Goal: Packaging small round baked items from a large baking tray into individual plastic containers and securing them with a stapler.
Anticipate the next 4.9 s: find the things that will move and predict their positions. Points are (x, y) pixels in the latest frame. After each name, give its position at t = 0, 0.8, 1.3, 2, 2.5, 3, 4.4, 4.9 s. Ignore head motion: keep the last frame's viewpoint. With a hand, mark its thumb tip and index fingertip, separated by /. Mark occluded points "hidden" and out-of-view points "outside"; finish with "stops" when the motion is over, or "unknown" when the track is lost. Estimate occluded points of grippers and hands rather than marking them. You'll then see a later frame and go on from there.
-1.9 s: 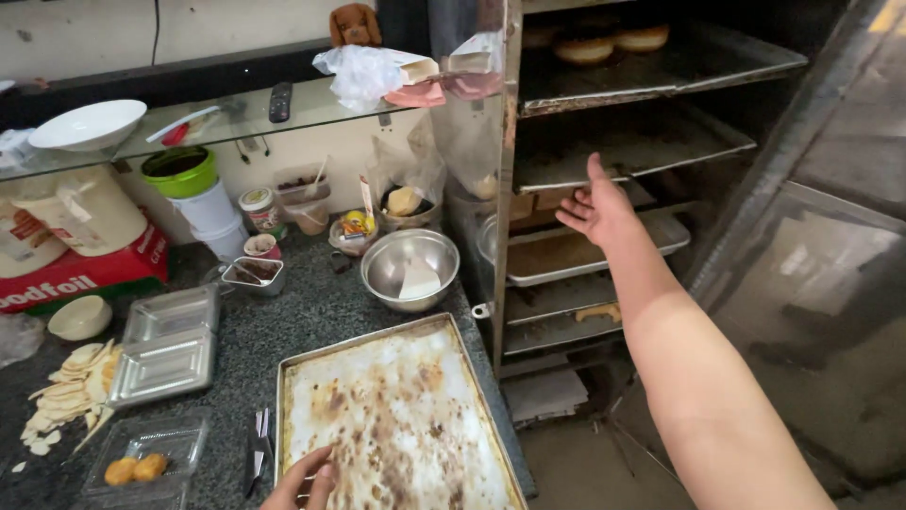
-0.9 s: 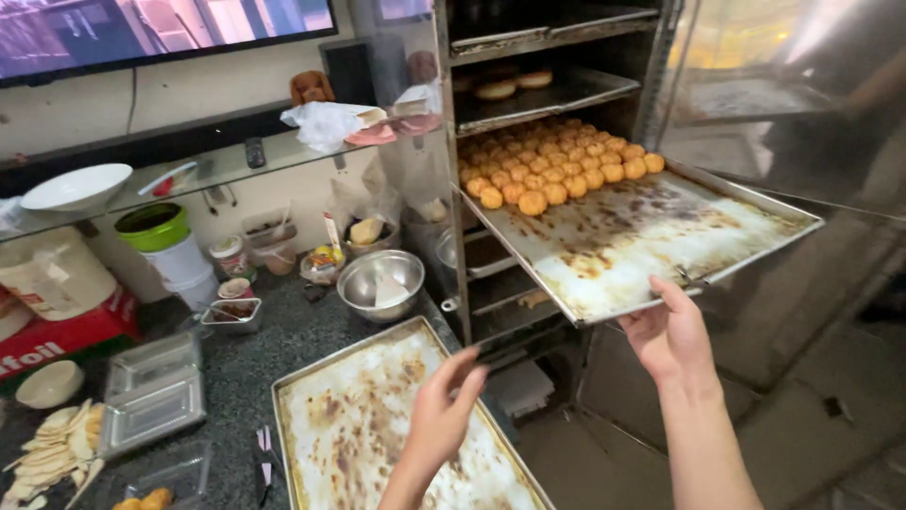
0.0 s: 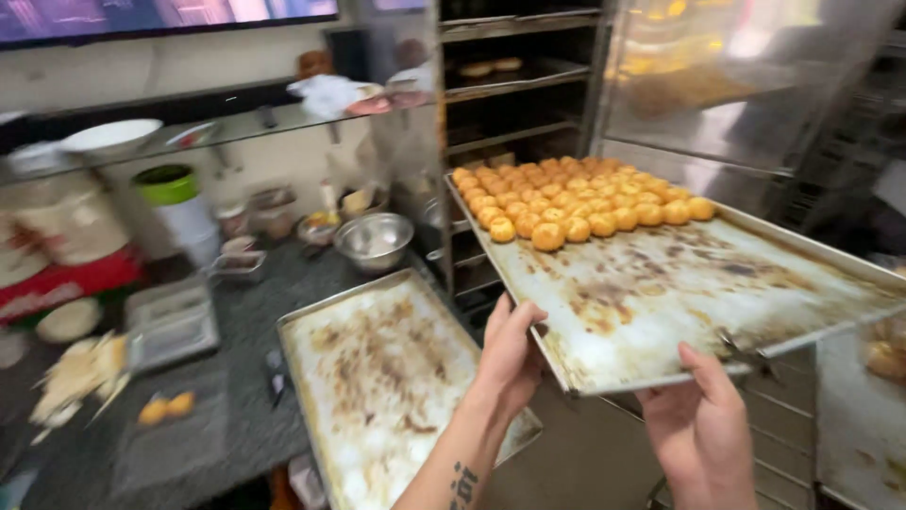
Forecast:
large baking tray of round pastries: (637, 255) (387, 403) (382, 394) (404, 374) stops
round golden pastry: (501, 229) (501, 229) (501, 229) (501, 229) (501, 229) (501, 229) (107, 365) (137, 378)
left hand: (537, 321)/(543, 284) outside/(266, 492) (256, 507)/(270, 461) (274, 453)/(276, 444) (92, 481)/(114, 495) (80, 440)/(94, 437) (62, 401)/(73, 398) (157, 355)/(167, 350)
right hand: (685, 355)/(676, 319) (522, 455)/(519, 443) (477, 440)/(471, 435) (450, 409)/(458, 441) (293, 393)/(304, 393) (273, 378)/(285, 373) (140, 389)/(155, 382) (254, 342)/(262, 334)

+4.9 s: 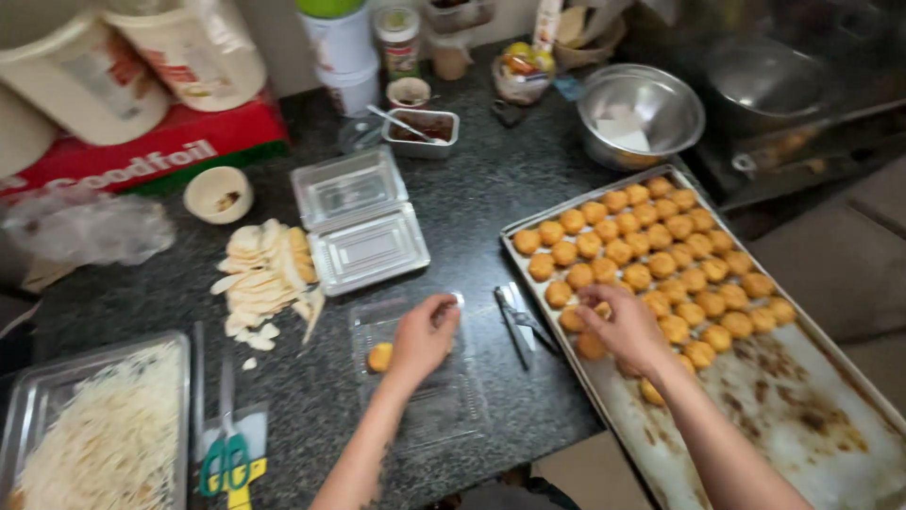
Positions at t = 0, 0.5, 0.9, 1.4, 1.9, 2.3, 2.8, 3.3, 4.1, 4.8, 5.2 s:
round golden pastry: (590, 344) (585, 342) (464, 299) (373, 326) stops
round golden pastry: (558, 293) (558, 293) (558, 293) (558, 293) (558, 293) (558, 293) (547, 286) (437, 263) (418, 283) (391, 317) (400, 320)
left hand: (454, 315)/(457, 304) (450, 316)/(453, 304) (339, 350)/(337, 341) (343, 373)/(341, 362) (358, 337)/(361, 328) (429, 319)/(431, 309) (373, 335)/(373, 324) (319, 340)/(319, 332) (312, 335)/(315, 328) (338, 346)/(343, 339) (340, 327)/(333, 312)
right hand: (580, 315)/(579, 298) (583, 359)/(585, 329) (456, 315)/(461, 286) (351, 335)/(375, 321) (459, 297)/(463, 283) (582, 294)/(585, 277) (546, 299)/(549, 277) (425, 260)/(439, 250) (393, 283)/(414, 274) (371, 310)/(399, 295) (528, 286)/(538, 278)

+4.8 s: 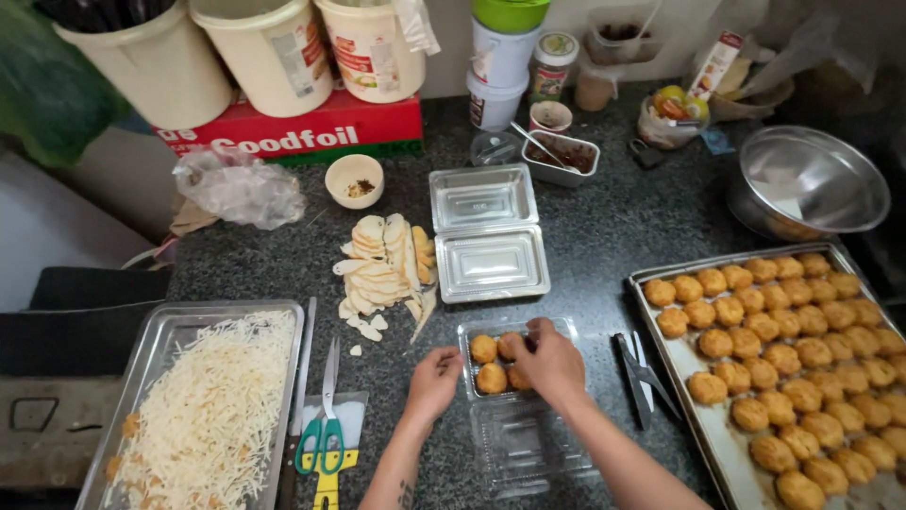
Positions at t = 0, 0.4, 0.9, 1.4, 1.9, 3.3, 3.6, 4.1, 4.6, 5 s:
round golden pastry: (749, 414) (749, 414) (749, 414) (820, 425) (881, 438) (586, 332) (580, 329) (570, 328) (572, 341) (575, 353)
round golden pastry: (772, 453) (772, 453) (772, 453) (772, 453) (797, 472) (567, 328) (564, 327) (551, 331) (553, 344) (555, 355)
left hand: (457, 363)/(459, 356) (468, 346)/(461, 329) (649, 369)/(652, 357) (740, 415)/(740, 405) (786, 476)/(815, 462) (572, 344)/(559, 311) (562, 346)/(554, 297) (547, 351)/(545, 321) (629, 319)/(626, 289) (537, 337)/(535, 311)
right hand: (509, 338)/(533, 329) (687, 357)/(695, 349) (785, 431)/(788, 403) (826, 433)/(841, 398) (898, 440)/(899, 423) (595, 329)/(588, 314) (586, 345)/(584, 316) (577, 345)/(576, 323) (573, 354)/(548, 340) (605, 346)/(515, 367)

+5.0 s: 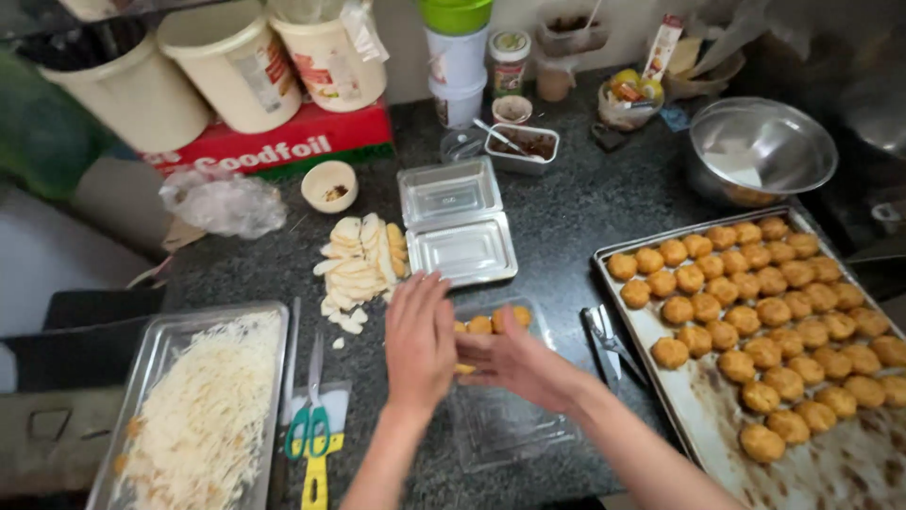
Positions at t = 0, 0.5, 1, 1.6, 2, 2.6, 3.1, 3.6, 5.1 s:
clear plastic clamshell container: (507, 380) (485, 389) (467, 419) (468, 408) (494, 450) (512, 463) (511, 463) (513, 463) (490, 431)
black and silver stapler: (609, 346) (581, 341) (584, 361) (607, 438) (601, 509) outside outside outside outside
left hand: (448, 306)/(448, 284) (505, 449)/(498, 427) (441, 508)/(448, 500) (483, 429)/(461, 393) (510, 478)/(496, 432) (528, 505)/(523, 454) (527, 504)/(523, 456) (528, 503)/(524, 454) outside
right hand: (509, 309)/(440, 339) (561, 361)/(575, 337) (584, 387)/(609, 372) (643, 418)/(591, 421) (617, 495)/outside outside outside outside outside

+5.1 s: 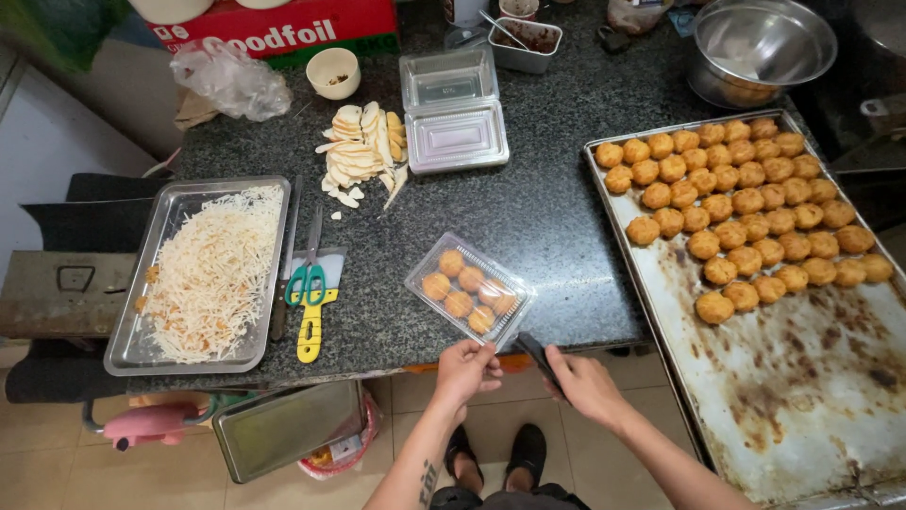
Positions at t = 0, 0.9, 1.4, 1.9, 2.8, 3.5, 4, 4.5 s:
clear plastic clamshell container: (470, 292) (465, 289) (472, 312) (457, 307) (453, 316) (452, 318) (450, 316) (426, 315)
black and silver stapler: (538, 357) (521, 357) (591, 324) (579, 320) (553, 346) (531, 356) (529, 356) (539, 280)
left hand: (490, 346)/(494, 358) (482, 345)/(487, 355) (420, 345)/(418, 349) (495, 324)/(488, 284) (512, 304)/(507, 310) (517, 320)/(512, 327) (515, 318)/(510, 323) (382, 308)/(371, 282)
right hand: (551, 348)/(549, 391) (524, 354)/(537, 392) (569, 341)/(561, 308) (568, 311)/(563, 326) (564, 326)/(572, 379) (543, 344)/(557, 379) (541, 341)/(551, 383) (531, 284)/(560, 276)

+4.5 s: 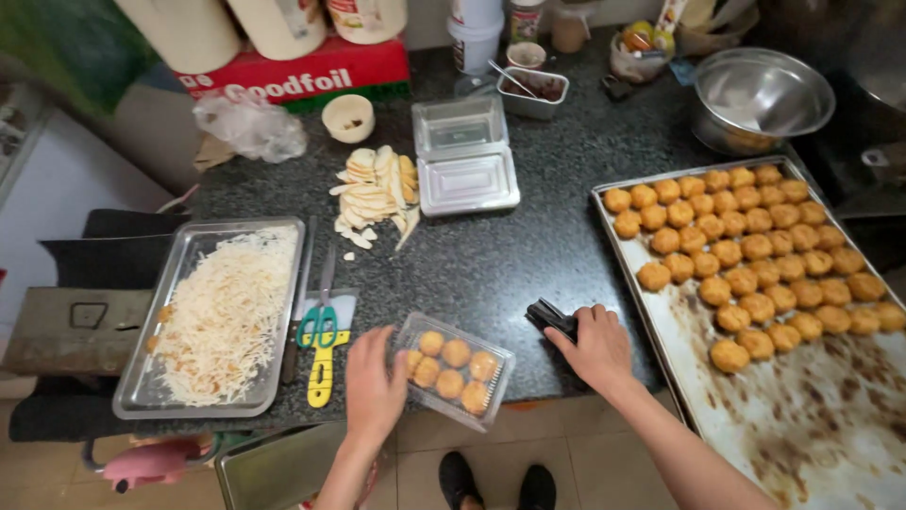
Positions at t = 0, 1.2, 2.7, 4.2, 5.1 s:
clear plastic clamshell container: (450, 370) (482, 327) (609, 139) stops
black and silver stapler: (556, 323) (552, 315) (552, 315) (567, 286) (594, 303)
clear plastic clamshell container: (464, 154) (464, 154) (468, 149) (490, 250) (514, 304)
left hand: (403, 357)/(391, 330) (447, 331)/(442, 318) (477, 204)/(478, 191) (503, 304)/(508, 294) (460, 299)/(448, 283)
right hand: (551, 331)/(580, 321) (494, 326)/(506, 311) (613, 109)/(622, 98) (570, 299)/(570, 257) (658, 291)/(655, 266)

